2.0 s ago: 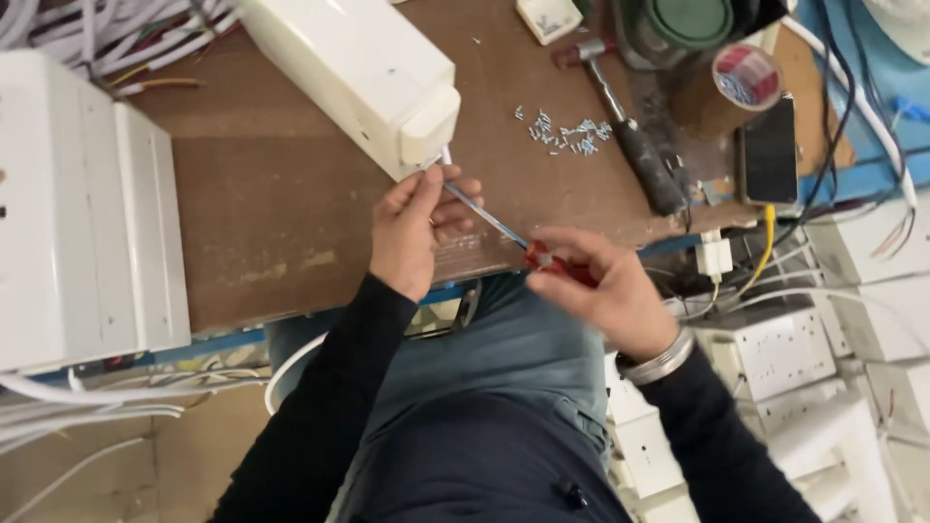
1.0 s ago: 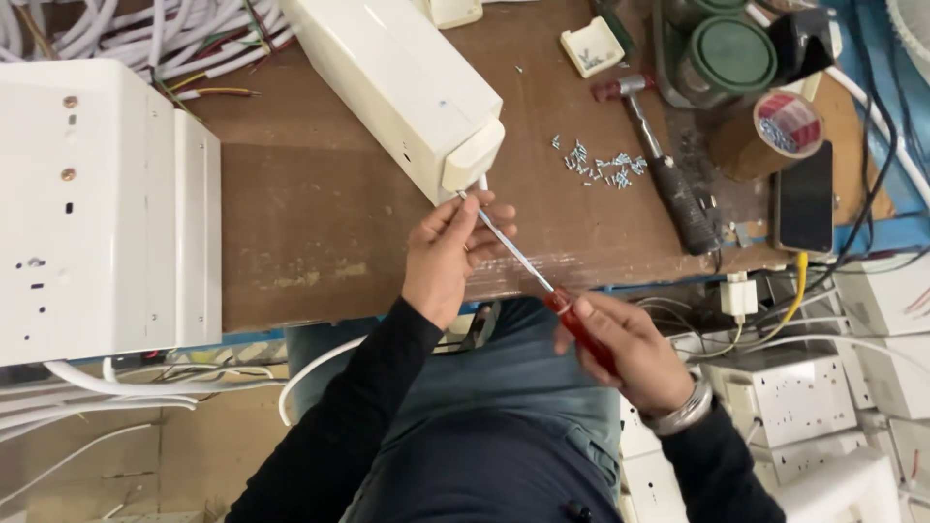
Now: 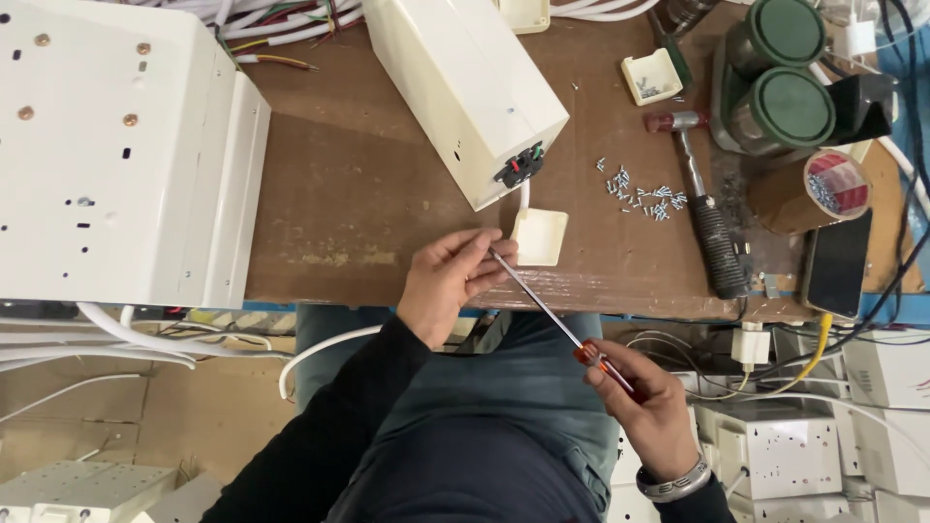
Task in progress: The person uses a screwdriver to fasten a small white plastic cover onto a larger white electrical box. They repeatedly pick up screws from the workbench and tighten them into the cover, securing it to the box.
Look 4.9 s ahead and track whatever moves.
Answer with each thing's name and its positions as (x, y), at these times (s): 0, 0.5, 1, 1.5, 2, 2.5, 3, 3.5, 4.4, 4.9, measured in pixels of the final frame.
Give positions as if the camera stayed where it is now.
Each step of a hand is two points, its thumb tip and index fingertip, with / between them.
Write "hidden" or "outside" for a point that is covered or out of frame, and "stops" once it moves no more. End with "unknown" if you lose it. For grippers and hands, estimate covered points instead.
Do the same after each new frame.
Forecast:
red-handled screwdriver: (578, 344) (596, 329) (639, 325) (613, 333) (569, 347) (566, 343) (564, 340) (552, 342) (636, 336) (599, 342)
small white plastic cover: (539, 237) (539, 237) (539, 237) (539, 237) (539, 237) (539, 237) (539, 237) (539, 237) (546, 244) (492, 219)
small silver screw: hidden hidden (626, 212) (593, 207) (506, 225) (505, 220) (503, 217) (485, 222) (520, 208) (540, 200)
left hand: (472, 236)/(494, 231) (346, 194)/(312, 167) (488, 273)/(479, 245) (531, 246)/(534, 227) (491, 217)/(516, 224) (491, 232)/(507, 216) (476, 220)/(487, 219) (467, 221)/(481, 216) (532, 273)/(545, 250) (491, 229)/(497, 207)
right hand: (593, 376)/(592, 347) (611, 361)/(603, 335) (654, 350)/(634, 342) (632, 362)/(610, 345) (596, 374)/(568, 357) (589, 370)/(562, 351) (581, 371)/(565, 349) (572, 372)/(558, 348) (656, 360)/(623, 352) (624, 371)/(593, 352)

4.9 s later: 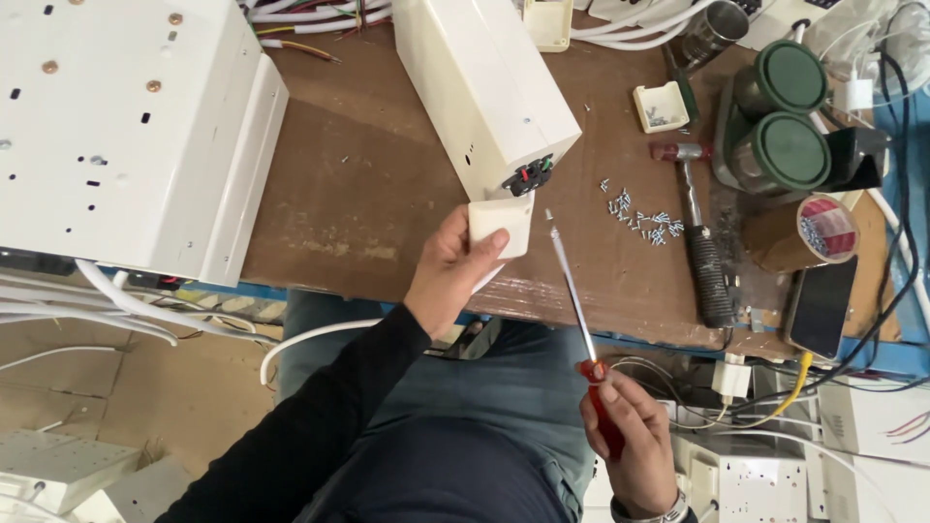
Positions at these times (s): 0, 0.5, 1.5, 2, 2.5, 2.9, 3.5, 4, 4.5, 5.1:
red-handled screwdriver: (591, 357) (591, 366) (606, 351) (619, 301) (622, 301) (619, 303) (617, 304) (614, 305) (603, 302) (644, 353)
small white plastic cover: (500, 227) (509, 229) (536, 219) (527, 178) stops
small silver screw: (548, 214) (543, 229) (553, 199) (560, 180) (558, 175) (558, 178) (561, 176) (551, 179) (555, 175) hidden
left hand: (498, 236)/(506, 216) (512, 245)/(513, 216) (531, 229)/(545, 218) (534, 190)/(538, 186) (569, 215)/(597, 216) (571, 215)/(591, 220) (573, 218)/(590, 222) (558, 212)/(577, 212) (565, 218)/(580, 217) (562, 212)/(573, 193)
right hand: (614, 388)/(584, 367) (612, 398)/(589, 378) (601, 386)/(619, 362) (620, 330)/(641, 315) (653, 314)/(610, 329) (633, 353)/(640, 324) (640, 349)/(619, 338) (615, 345)/(644, 317) (636, 330)/(587, 340) (654, 382)/(627, 383)

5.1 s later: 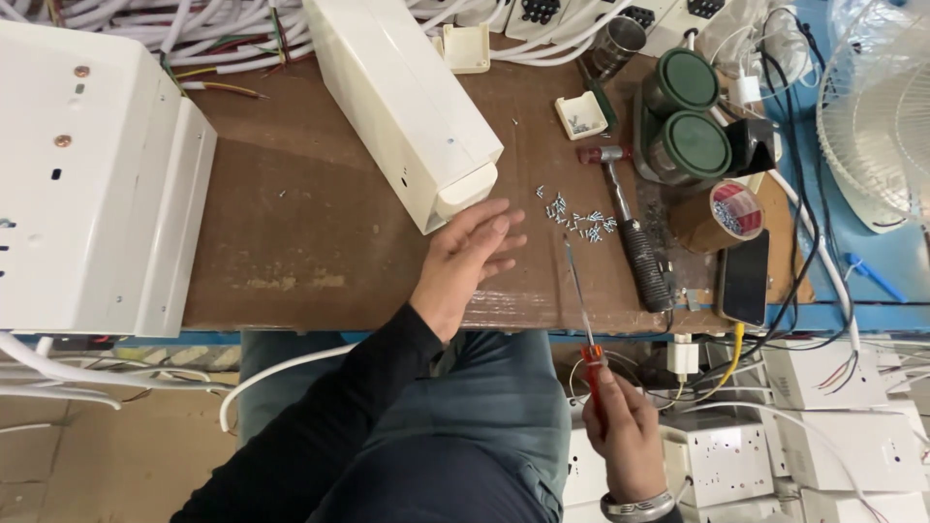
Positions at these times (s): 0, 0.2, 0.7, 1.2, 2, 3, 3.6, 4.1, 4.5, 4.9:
red-handled screwdriver: (591, 344) (587, 340) (581, 346) (550, 364) (566, 356) (548, 359) (516, 345) (521, 319) stops
small silver screw: hidden hidden (564, 238) (511, 245) (534, 233) (496, 255) (449, 226) hidden hidden hidden
left hand: (496, 222)/(506, 203) (495, 236)/(506, 222) (483, 254)/(498, 248) (505, 258)/(512, 236) (517, 228)/(539, 235) (483, 240)/(501, 237) (431, 204)/(455, 205) (451, 209)/(461, 205) (450, 212)/(452, 208) (452, 217)/(450, 203)
right hand: (604, 370)/(581, 375) (602, 366)/(581, 383) (596, 371)/(570, 383) (568, 393)/(539, 400) (582, 385)/(551, 386) (558, 389)/(568, 371) (526, 379)/(526, 364) (529, 353)/(546, 322) (526, 350)/(541, 327) (528, 344)/(525, 336)

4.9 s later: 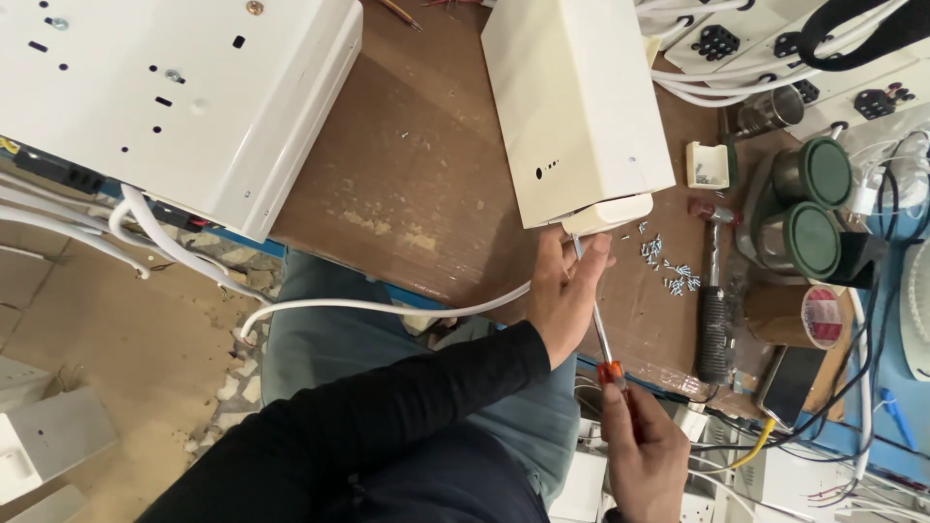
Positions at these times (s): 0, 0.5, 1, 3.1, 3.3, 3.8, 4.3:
left hand: (599, 241)/(588, 220) (590, 247)/(601, 231) (596, 254)/(612, 265) (590, 249)/(600, 260) stops
right hand: (613, 390)/(605, 377) (619, 387)/(586, 385) (618, 409)/(617, 393) (629, 421)/(601, 431) (638, 419)/(598, 430) (633, 419)/(608, 414) (644, 418)/(609, 431)

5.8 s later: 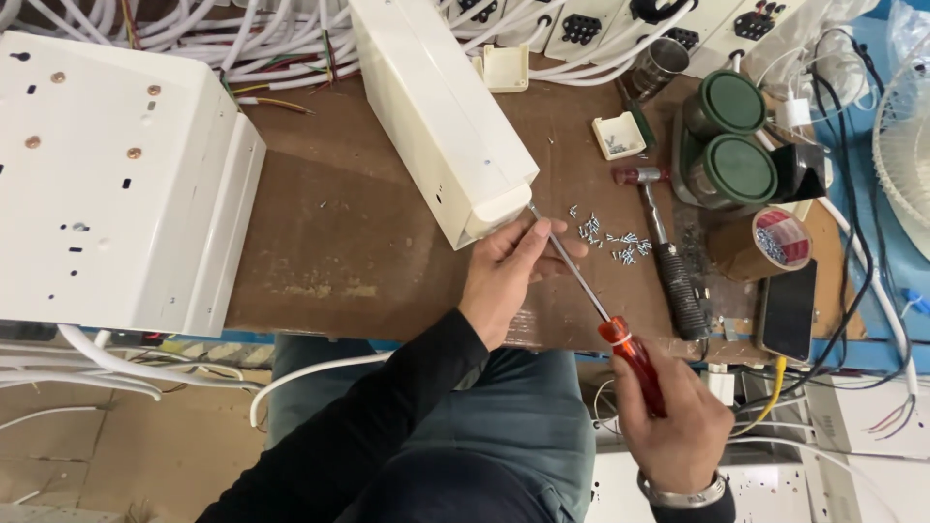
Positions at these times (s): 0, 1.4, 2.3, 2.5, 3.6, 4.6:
left hand: (541, 224)/(566, 230) (537, 230)/(557, 236) (539, 232)/(558, 241) (539, 230)/(556, 236) (530, 227)/(545, 234) (538, 237)/(555, 247)
right hand: (623, 361)/(647, 337) (611, 357)/(623, 328) (643, 348)/(603, 371) (629, 371)/(639, 337) (647, 362)/(603, 375) (637, 357)/(605, 377)

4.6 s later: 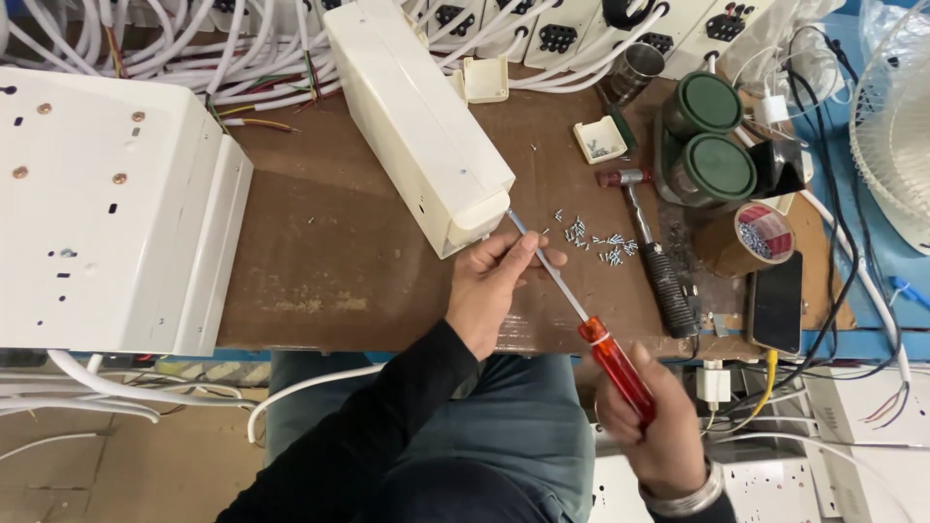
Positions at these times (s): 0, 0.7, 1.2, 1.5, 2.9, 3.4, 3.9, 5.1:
red-handled screwdriver: (587, 320) (584, 325) (585, 324) (593, 319) (600, 325) (598, 313) (596, 317) (543, 348)
left hand: (530, 240)/(548, 248) (530, 242)/(546, 245) (529, 240)/(543, 248) (529, 240)/(545, 248) (437, 37)/(398, 42) (431, 40)/(397, 49) (429, 46)/(401, 49) (461, 275)/(463, 267)
right hand: (634, 352)/(604, 373) (626, 367)/(617, 359) (599, 366)/(623, 354) (637, 351)/(604, 376) (619, 344)/(603, 334) (597, 333)/(612, 309) (608, 335)/(611, 316) (551, 373)/(552, 346)

